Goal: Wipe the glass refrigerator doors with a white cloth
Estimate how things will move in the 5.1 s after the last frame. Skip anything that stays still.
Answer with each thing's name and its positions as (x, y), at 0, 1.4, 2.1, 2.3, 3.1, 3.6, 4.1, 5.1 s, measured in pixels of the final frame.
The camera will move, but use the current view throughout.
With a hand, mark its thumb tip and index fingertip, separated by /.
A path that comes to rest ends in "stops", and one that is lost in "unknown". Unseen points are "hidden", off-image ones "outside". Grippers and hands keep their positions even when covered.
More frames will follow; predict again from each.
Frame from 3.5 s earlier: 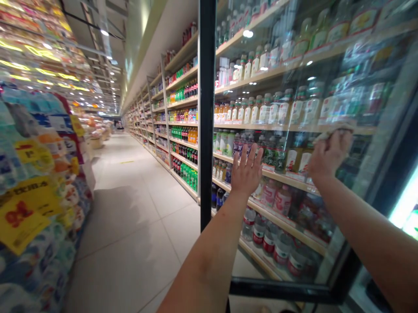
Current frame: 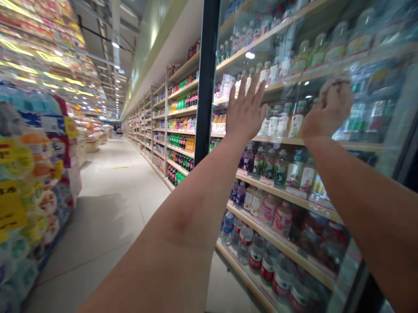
white cloth: (335, 83) (328, 75) (298, 98) (296, 102) (315, 109) (300, 88) (343, 103) (298, 124)
right hand: (322, 101)/(322, 86) (318, 89)/(313, 79) (293, 119)/(290, 105) (293, 124)/(292, 109) (312, 128)/(305, 117) (278, 115)/(285, 90) (326, 117)/(330, 102) (296, 145)/(291, 129)

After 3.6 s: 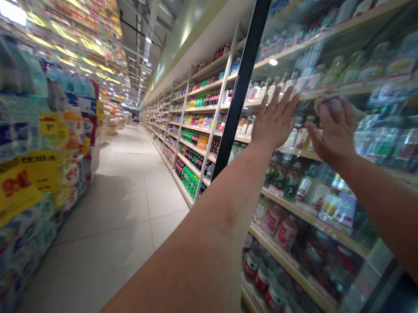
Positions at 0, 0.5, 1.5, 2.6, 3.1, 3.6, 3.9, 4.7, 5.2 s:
white cloth: (333, 104) (376, 124) (324, 139) hidden (350, 107) (378, 70) (333, 112) (353, 112) (369, 124)
left hand: (294, 118)/(298, 94) (293, 119)/(296, 96) (293, 118)/(298, 93) (292, 120)/(296, 94) (293, 119)/(297, 95) (293, 119)/(297, 94) (293, 118)/(297, 94) (293, 120)/(297, 94) (291, 110)/(298, 89)
right hand: (305, 128)/(316, 104) (355, 136)/(361, 122) (319, 159)/(316, 142) unknown

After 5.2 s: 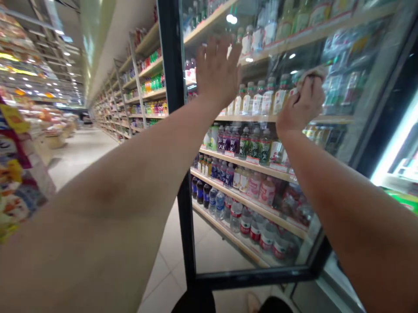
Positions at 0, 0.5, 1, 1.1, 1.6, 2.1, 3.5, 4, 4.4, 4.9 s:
white cloth: (313, 76) (284, 66) (261, 75) (265, 72) (271, 74) (309, 71) (307, 79) (298, 80) (280, 69) (266, 55)
left hand: (238, 71)/(242, 42) (240, 62)/(242, 28) (244, 61)/(245, 25) (242, 62)/(245, 24) (238, 60)/(241, 26) (239, 59)/(242, 25) (238, 62)/(243, 26) (235, 58)/(241, 25) (234, 62)/(242, 25) (238, 59)/(243, 25)
right hand: (296, 95)/(301, 74) (281, 91)/(280, 69) (261, 106)/(250, 86) (269, 100)/(258, 81) (265, 105)/(261, 82) (292, 95)/(298, 73) (292, 102)/(295, 77) (287, 105)/(285, 82) (277, 96)/(270, 71) (263, 86)/(253, 62)

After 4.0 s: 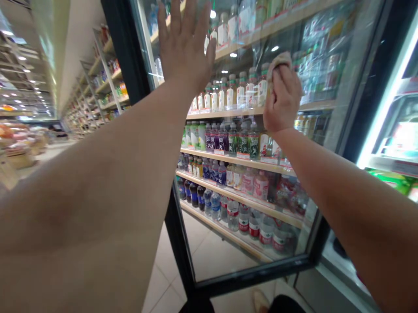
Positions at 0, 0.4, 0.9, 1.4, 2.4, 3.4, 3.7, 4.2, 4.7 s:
white cloth: (280, 63) (259, 51) (241, 35) (247, 42) (284, 39) (260, 49) (250, 56) (244, 61) (274, 51)
left hand: (207, 42)/(209, 1) (208, 47)/(210, 1) (212, 44)/(212, 1) (207, 50)/(212, 1) (206, 50)/(211, 4) (208, 50)/(212, 5) (209, 51)/(211, 4) (212, 44)/(212, 5) (214, 43)/(212, 7)
right hand: (271, 92)/(266, 68) (259, 83)/(249, 55) (243, 73)/(228, 45) (246, 77)/(235, 51) (274, 70)/(269, 42) (261, 77)/(248, 53) (257, 80)/(241, 60) (241, 92)/(231, 74) (265, 73)/(259, 51)

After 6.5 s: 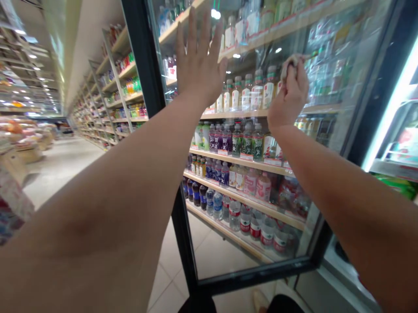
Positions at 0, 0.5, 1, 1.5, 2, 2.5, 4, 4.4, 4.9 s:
white cloth: (293, 64) (293, 31) (317, 56) (287, 62) (277, 84) hidden (274, 83) (271, 74) (248, 70)
left hand: (226, 60)/(221, 19) (229, 67)/(231, 19) (226, 68)/(234, 23) (227, 71)/(232, 25) (225, 64)/(233, 28) (226, 68)/(233, 27) (235, 82)/(237, 28) (234, 94)/(237, 28) (229, 75)/(234, 31)
right hand: (282, 82)/(285, 57) (277, 52)/(271, 26) (307, 69)/(300, 47) (284, 85)/(277, 62) (278, 108)/(269, 87) unknown

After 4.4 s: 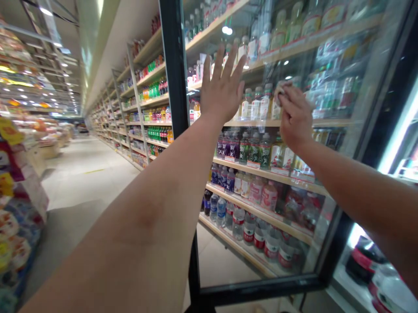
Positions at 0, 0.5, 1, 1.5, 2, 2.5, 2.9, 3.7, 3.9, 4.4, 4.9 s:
white cloth: (283, 90) (263, 87) (272, 65) (263, 70) (262, 72) (262, 72) (262, 72) (277, 97) (296, 77) (252, 163) (241, 166)
left hand: (250, 107)/(255, 53) (246, 91)/(252, 55) (247, 91)/(255, 56) (239, 86)/(250, 57) (240, 86)/(251, 57) (240, 87)/(251, 57) (241, 89)/(253, 57) (238, 114)/(239, 88) stops
right hand: (283, 104)/(271, 92) (262, 105)/(250, 90) (269, 79)/(262, 64) (257, 89)/(253, 74) (254, 93)/(253, 74) (258, 93)/(252, 75) (250, 97)/(251, 76) (279, 116)/(266, 101) (289, 97)/(281, 76) (262, 173)/(248, 166) (250, 180)/(234, 173)

